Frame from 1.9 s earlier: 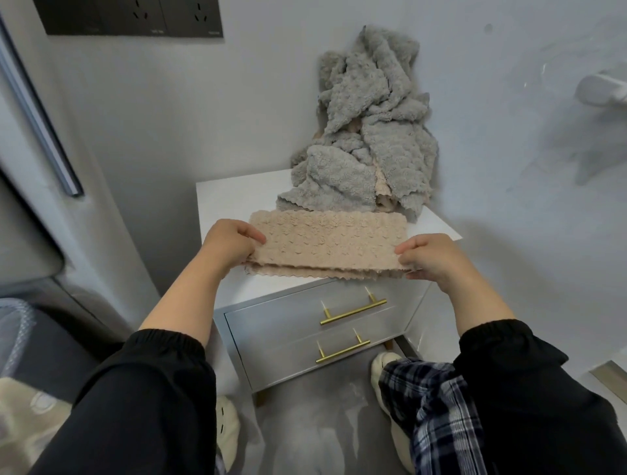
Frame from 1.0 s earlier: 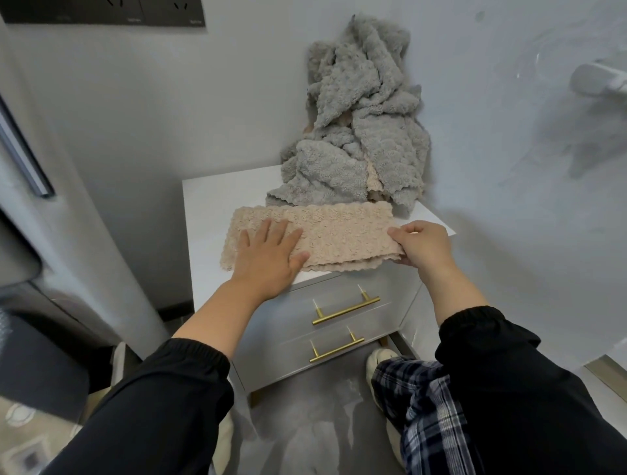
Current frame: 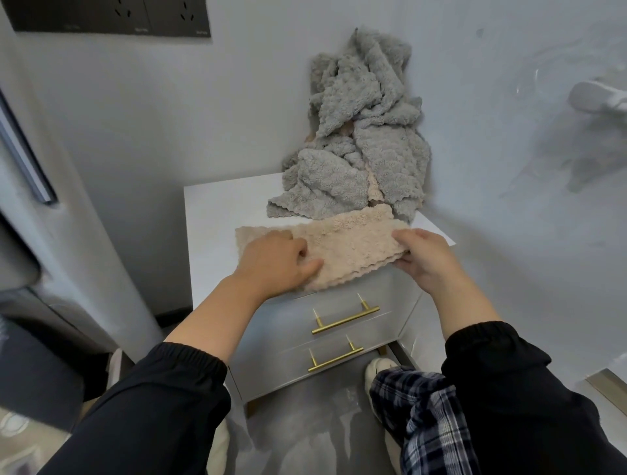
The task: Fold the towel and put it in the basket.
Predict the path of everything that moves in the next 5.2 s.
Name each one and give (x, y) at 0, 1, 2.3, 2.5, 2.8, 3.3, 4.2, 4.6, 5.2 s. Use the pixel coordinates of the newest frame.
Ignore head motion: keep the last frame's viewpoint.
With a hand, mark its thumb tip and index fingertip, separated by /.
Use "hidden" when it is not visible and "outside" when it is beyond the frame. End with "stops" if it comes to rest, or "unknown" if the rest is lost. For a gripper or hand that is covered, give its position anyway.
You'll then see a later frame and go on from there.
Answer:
beige textured towel: (325, 250) (343, 265) (323, 269) (322, 277) (322, 285) (321, 289) (319, 288) (320, 281) (323, 255)
left hand: (321, 255)/(304, 256) (324, 211)/(325, 212) (271, 202)/(285, 217) (279, 198)/(283, 218) (287, 243)/(289, 236) (295, 242)/(292, 250) (282, 261)/(288, 251) (279, 249)/(285, 240) (280, 232)/(288, 223)
right hand: (390, 235)/(390, 236) (370, 205)/(362, 217) (359, 207)/(352, 216) (363, 188)/(355, 212) (348, 240)/(345, 223) (354, 256)/(352, 242) (345, 263)/(351, 251) (350, 244)/(359, 233) (351, 231)/(346, 223)

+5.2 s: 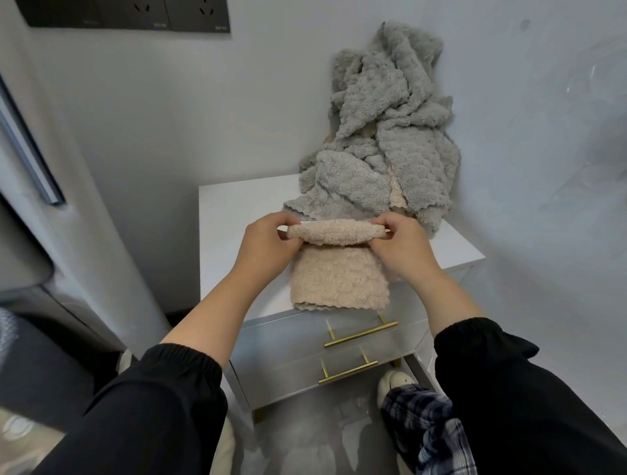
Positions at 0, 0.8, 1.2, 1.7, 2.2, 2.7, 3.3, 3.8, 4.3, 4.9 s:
beige textured towel: (339, 264) (337, 270) (338, 271) (334, 251) (341, 264) (349, 259) (523, 290) outside outside outside
left hand: (294, 239)/(303, 229) (309, 253)/(304, 229) (306, 258)/(304, 242) (290, 259)/(304, 239) (320, 258)/(306, 249) (333, 259)/(313, 253) (479, 291)/(457, 268) (623, 446)/(611, 421) outside outside
right hand: (370, 240)/(365, 231) (356, 254)/(363, 231) (361, 263)/(364, 248) (364, 259)/(364, 236) (356, 259)/(366, 249) (354, 229)/(363, 229) (528, 227)/(546, 251) outside outside outside

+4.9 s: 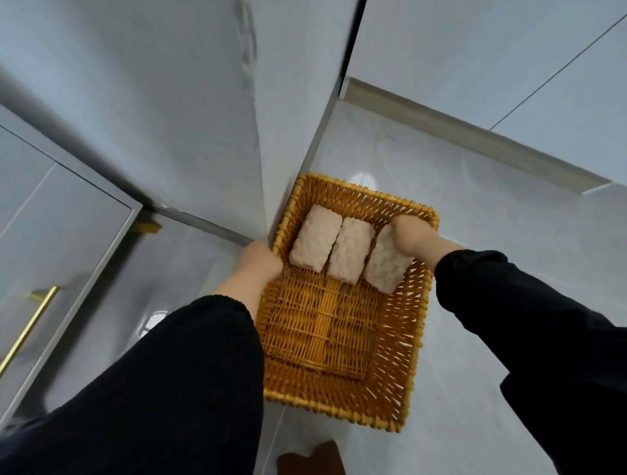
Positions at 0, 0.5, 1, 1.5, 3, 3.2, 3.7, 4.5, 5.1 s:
beige textured towel: (389, 260) (382, 264) (387, 249) (385, 250) (384, 244) (385, 238) (378, 251) (378, 251) hidden
left hand: (273, 257)/(275, 267) (278, 255)/(275, 263) (276, 256)/(274, 266) (275, 255)/(274, 261) (272, 245)/(273, 255) (273, 239)/(272, 246) (276, 249)/(278, 241) unknown
right hand: (401, 232)/(397, 238) (388, 236)/(384, 227) (371, 257)/(381, 244) (348, 256)/(362, 232) (359, 247)/(380, 237) (362, 243)/(379, 231) (329, 230)/(348, 212) unknown

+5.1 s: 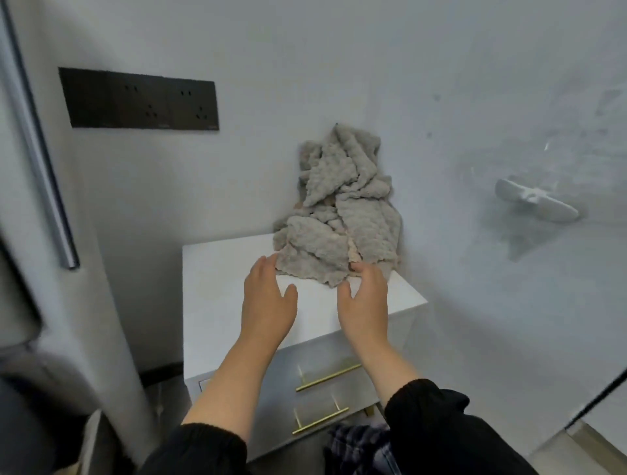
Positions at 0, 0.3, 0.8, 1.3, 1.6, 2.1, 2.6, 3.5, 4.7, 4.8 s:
beige textured towel: (354, 254) (354, 254) (354, 254) (357, 225) (340, 246) (319, 236) (285, 225) (185, 244) (274, 266) (275, 268)
pile of gray towels: (341, 211) (341, 211) (336, 205) (329, 204) (331, 204) (328, 200) (337, 206) (330, 215) (339, 212) (339, 212)
left hand: (289, 283)/(275, 250) (296, 285)/(282, 252) (340, 270)/(330, 238) (328, 240)/(330, 233) (340, 232)/(342, 242) (302, 228)/(314, 221) (257, 216)/(253, 216) (191, 239)/(199, 232) (284, 291)/(297, 271) (282, 300)/(295, 275)
right hand: (346, 277)/(352, 261) (343, 260)/(344, 240) (367, 247)/(368, 248) (368, 218)/(366, 228) (362, 225)/(355, 222) (350, 200)/(327, 179) (356, 187)/(359, 156) (283, 263)/(275, 237) (316, 280)/(314, 269) (300, 303)/(305, 272)

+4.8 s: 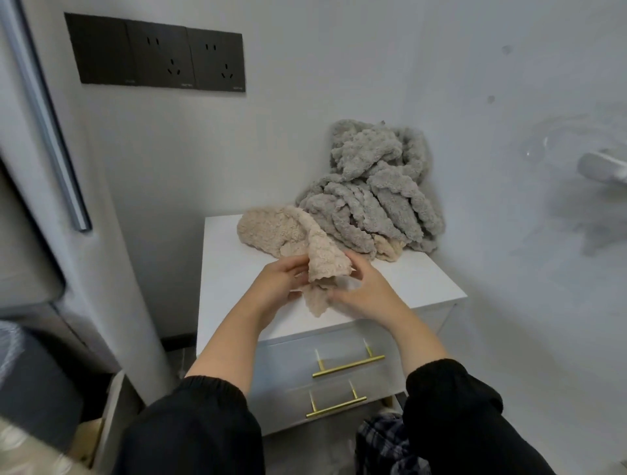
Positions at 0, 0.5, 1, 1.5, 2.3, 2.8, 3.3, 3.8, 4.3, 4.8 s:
beige textured towel: (299, 247) (320, 241) (344, 284) (332, 314) (323, 298) (331, 293) (332, 299) (325, 291) (319, 277) (318, 276)
left hand: (304, 282)/(320, 257) (346, 281)/(339, 253) (314, 241)/(329, 236) (268, 260)/(276, 257) (262, 247)/(272, 232) (264, 250)/(266, 253) (260, 314)/(267, 319) (298, 296)/(291, 279) (301, 279)/(299, 256) (324, 305)/(322, 289)
right hand: (324, 287)/(332, 254) (348, 249)/(349, 252) (396, 233)/(384, 228) (367, 293)/(375, 247) (393, 240)/(385, 238) (401, 266)/(402, 256) (416, 311)/(407, 305) (380, 295)/(371, 287) (380, 301)/(370, 273) (395, 290)/(389, 290)

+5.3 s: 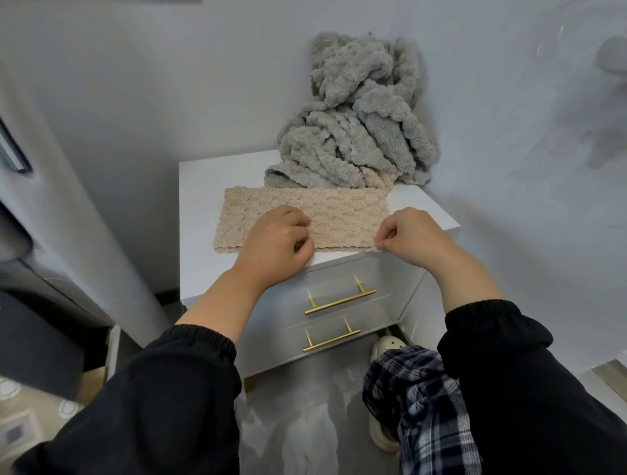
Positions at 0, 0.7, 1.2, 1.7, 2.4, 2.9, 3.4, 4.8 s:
beige textured towel: (304, 218) (308, 228) (357, 253) (333, 265) (322, 265) (314, 253) (314, 260) (316, 230)
left hand: (309, 238)/(301, 252) (329, 232)/(322, 233) (350, 216)/(333, 194) (329, 206)/(325, 203) (277, 211)/(283, 215) (268, 171)/(274, 191) (276, 221)/(282, 221) (272, 197)/(278, 188)
right hand: (383, 245)/(377, 247) (390, 222)/(393, 228) (370, 203)/(371, 197) (362, 225)/(352, 215) (349, 203)/(363, 207) (350, 166)/(337, 182) (341, 218)/(337, 212) (348, 198)/(342, 187)

